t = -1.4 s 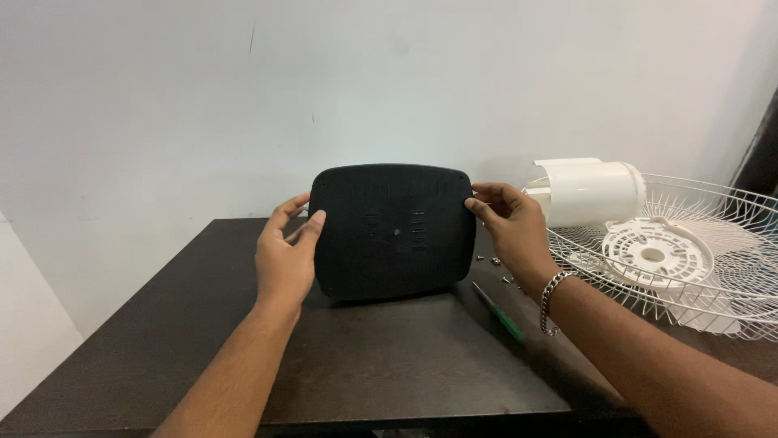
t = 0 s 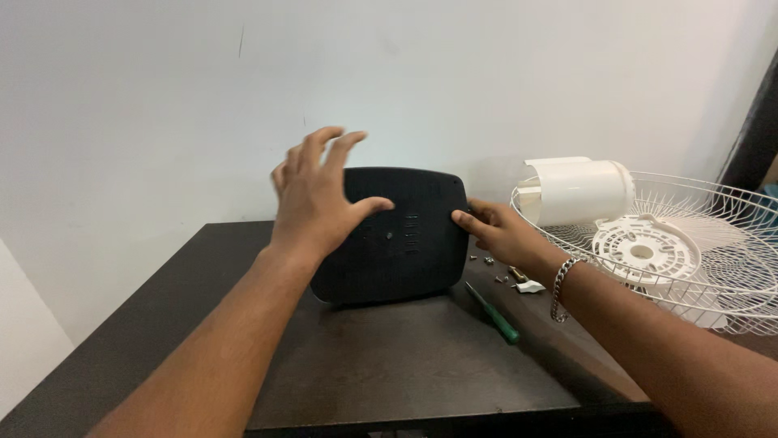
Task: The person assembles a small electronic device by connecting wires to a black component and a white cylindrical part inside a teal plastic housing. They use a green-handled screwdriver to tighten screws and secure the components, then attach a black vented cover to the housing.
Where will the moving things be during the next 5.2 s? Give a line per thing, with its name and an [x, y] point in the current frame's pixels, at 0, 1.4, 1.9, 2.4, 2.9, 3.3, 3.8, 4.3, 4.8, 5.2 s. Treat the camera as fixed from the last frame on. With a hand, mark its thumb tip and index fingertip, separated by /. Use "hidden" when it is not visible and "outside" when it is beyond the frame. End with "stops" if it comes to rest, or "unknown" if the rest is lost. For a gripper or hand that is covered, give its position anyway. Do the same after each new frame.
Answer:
small silver screw: [500, 280] [500, 280] [500, 280] [500, 280] [472, 284] [465, 255] [456, 219] [448, 185] stops
left hand: [392, 211]/[357, 139] [431, 215]/[378, 186] [431, 218]/[380, 185] [431, 217]/[378, 192] [431, 217]/[382, 189] [431, 217]/[384, 189] [437, 211]/[409, 181] [430, 203]/[399, 180] stops
right hand: [456, 215]/[458, 208] [503, 277]/[493, 268] [497, 285]/[489, 279] [492, 268]/[480, 263] [488, 283]/[475, 278] [494, 281]/[489, 281] [479, 276]/[479, 271] [451, 185]/[448, 195] [448, 177]/[447, 189] [453, 183]/[452, 193]

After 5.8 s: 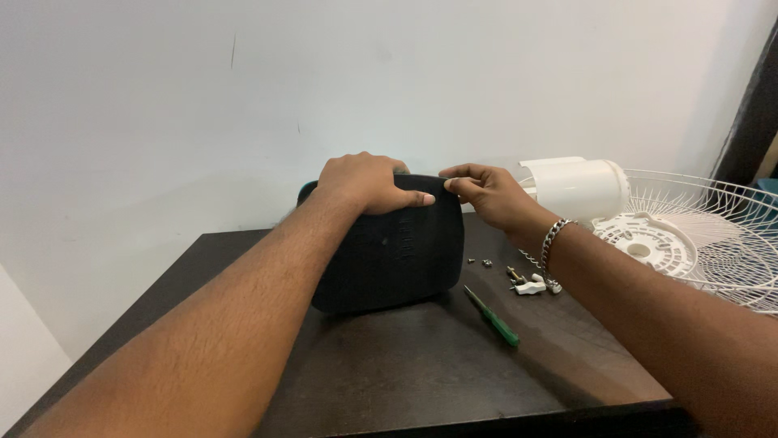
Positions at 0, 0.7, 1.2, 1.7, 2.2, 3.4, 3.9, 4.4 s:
green-handled screwdriver: [492, 318] [492, 318] [505, 234] [488, 197] [483, 195] [474, 189] [483, 184] [468, 181]
left hand: [429, 206]/[398, 185] [428, 210]/[425, 184] [446, 202]/[441, 183] [447, 200]/[435, 186] stops
right hand: [447, 182]/[437, 180] [468, 322]/[492, 298] [507, 245]/[512, 259] [475, 209]/[474, 191] [471, 209]/[475, 197] [462, 201]/[468, 191] [459, 192]/[457, 180] [473, 194]/[465, 148]

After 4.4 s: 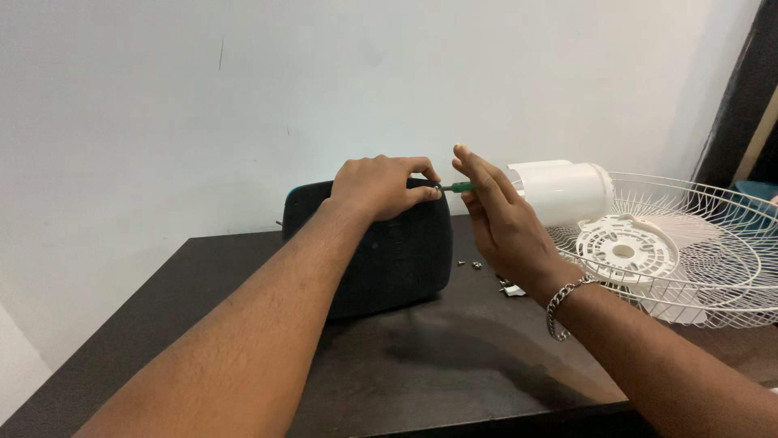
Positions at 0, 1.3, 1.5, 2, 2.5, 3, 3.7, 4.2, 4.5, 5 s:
right hand: [467, 198]/[460, 153] [475, 208]/[466, 173] [466, 200]/[464, 167] [453, 209]/[446, 178] [467, 195]/[464, 166] [464, 198]/[451, 174] [462, 206]/[454, 166] [453, 209]/[447, 190] [451, 200]/[445, 184] [465, 204]/[458, 176]

